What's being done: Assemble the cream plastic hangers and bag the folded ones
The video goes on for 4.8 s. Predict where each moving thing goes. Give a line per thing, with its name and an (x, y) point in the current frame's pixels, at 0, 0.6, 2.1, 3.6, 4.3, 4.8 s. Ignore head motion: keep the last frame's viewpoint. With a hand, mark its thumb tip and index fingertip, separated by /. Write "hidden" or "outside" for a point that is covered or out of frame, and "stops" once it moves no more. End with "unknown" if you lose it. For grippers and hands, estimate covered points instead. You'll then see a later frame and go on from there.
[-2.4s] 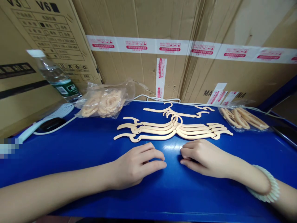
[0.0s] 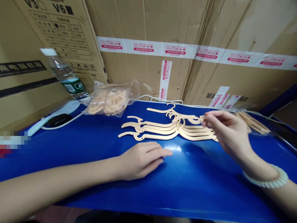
cream folding plastic hanger: (171, 111) (172, 111) (187, 118) (183, 119) (182, 109) (180, 138)
cream hanger end piece: (191, 118) (154, 130) (135, 116) (128, 115) (127, 126) (127, 135)
left hand: (161, 159)/(172, 155) (162, 149)/(160, 145) (150, 122)/(145, 125) (147, 122)/(138, 123) (158, 166)/(169, 169) (162, 171)/(166, 161)
right hand: (207, 116)/(206, 116) (196, 119)/(191, 116) (207, 122)/(206, 120) (205, 126)/(203, 125) (206, 130)/(205, 126) (208, 144)/(211, 143)

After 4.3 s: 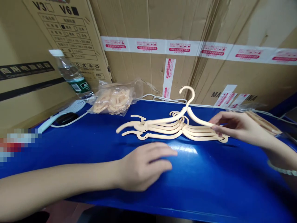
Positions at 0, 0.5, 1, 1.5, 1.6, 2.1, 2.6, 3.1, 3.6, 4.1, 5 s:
cream folding plastic hanger: (187, 108) (184, 138) (184, 137) (180, 123) stops
cream hanger end piece: (130, 125) (131, 134) (132, 133) (137, 117) (138, 115) (136, 120) stops
cream folding plastic hanger: (182, 132) (182, 132) (183, 132) (180, 119) stops
stack of cream plastic hangers: (181, 125) (181, 125) (182, 126) (179, 115) stops
left hand: (161, 166)/(173, 170) (166, 171)/(169, 161) (164, 160)/(163, 150) (159, 142)/(159, 135) (158, 138)/(158, 134) (160, 159)/(157, 157) (161, 168)/(156, 163) (161, 164)/(157, 163) (160, 161)/(161, 159) (160, 156)/(162, 156) (158, 147)/(157, 155)
right hand: (212, 130)/(211, 126) (214, 145)/(217, 144) (214, 142)/(215, 143) (203, 130)/(207, 131) stops

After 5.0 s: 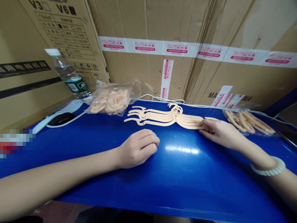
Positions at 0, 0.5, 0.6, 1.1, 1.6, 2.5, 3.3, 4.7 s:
right hand: (200, 130)/(202, 130) (200, 130)/(201, 129) (200, 130)/(201, 129) (200, 130)/(202, 130) (201, 130)/(201, 129) (201, 130)/(201, 129) (214, 129)/(213, 127) (209, 133)/(204, 125)

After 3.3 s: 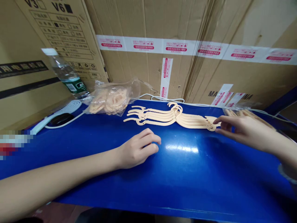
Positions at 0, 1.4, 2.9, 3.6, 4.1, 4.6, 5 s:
cream folding plastic hanger: (176, 121) (176, 121) (176, 121) (177, 122) (193, 102) (187, 108) (174, 117)
cream hanger end piece: (133, 120) (133, 120) (133, 119) (133, 117) (140, 105) (139, 99) (147, 128)
left hand: (153, 146)/(155, 153) (151, 144)/(156, 152) (151, 144)/(157, 152) (152, 143)/(157, 150) (148, 128)/(151, 134) (151, 125)/(145, 107) (155, 131)/(158, 127)
right hand: (214, 128)/(213, 126) (209, 132)/(205, 124) (205, 132)/(202, 131) (205, 134)/(210, 136) (215, 124)/(219, 124) (211, 128)/(215, 128) (202, 134)/(198, 130)

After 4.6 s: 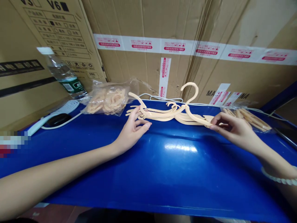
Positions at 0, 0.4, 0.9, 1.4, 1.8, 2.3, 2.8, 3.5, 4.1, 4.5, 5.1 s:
cream folding plastic hanger: (186, 107) (173, 116) (172, 115) (172, 116) (175, 137) (170, 150) (171, 148) (172, 146) (174, 148) (175, 151) (174, 153)
cream hanger end piece: (137, 98) (146, 128) (146, 126) (147, 126) (150, 129) (154, 125) (155, 124) (174, 131) (173, 132) (171, 137) (166, 139)
left hand: (150, 124)/(143, 106) (154, 131)/(157, 127) (154, 130)/(156, 125) (154, 130)/(154, 126) (155, 134)/(155, 128) (157, 132)/(146, 123) (157, 132)/(150, 132) (162, 156)/(174, 134) (160, 152)/(174, 139) (160, 147)/(166, 141) (161, 152)/(165, 154)
right hand: (209, 127)/(213, 127) (201, 132)/(196, 129) (206, 129)/(197, 126) (204, 126)/(201, 118) (204, 126)/(201, 123) (196, 139)/(195, 125) (193, 134)/(195, 126) (188, 154)/(178, 143) (188, 153)/(178, 138) (186, 151)/(177, 133) (188, 159)/(178, 153)

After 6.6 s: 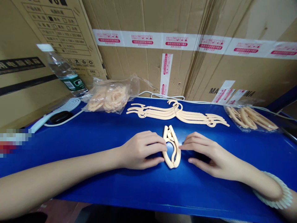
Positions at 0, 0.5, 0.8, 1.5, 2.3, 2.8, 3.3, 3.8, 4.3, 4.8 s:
cream folding plastic hanger: (172, 148) (171, 142) stops
cream folding plastic hanger: (176, 116) (176, 116) (176, 116) (176, 116) (178, 116) (178, 116) (179, 116) (193, 97) (177, 110) (175, 110)
left hand: (164, 157)/(168, 151) (163, 153)/(167, 148) (162, 153)/(167, 147) (156, 139)/(162, 138) (155, 140)/(162, 139) (155, 140)/(162, 139) (154, 136)/(160, 136) (150, 125)/(151, 115) (153, 128)/(157, 116) (152, 124)/(156, 119)
right hand: (190, 160)/(175, 148) (190, 158)/(177, 148) (191, 158)/(178, 148) (201, 136)/(193, 125) (203, 129)/(197, 120) (205, 127)/(198, 123) (204, 127)/(206, 129) (213, 119)/(212, 116) (204, 128)/(200, 126) (209, 127)/(201, 123)

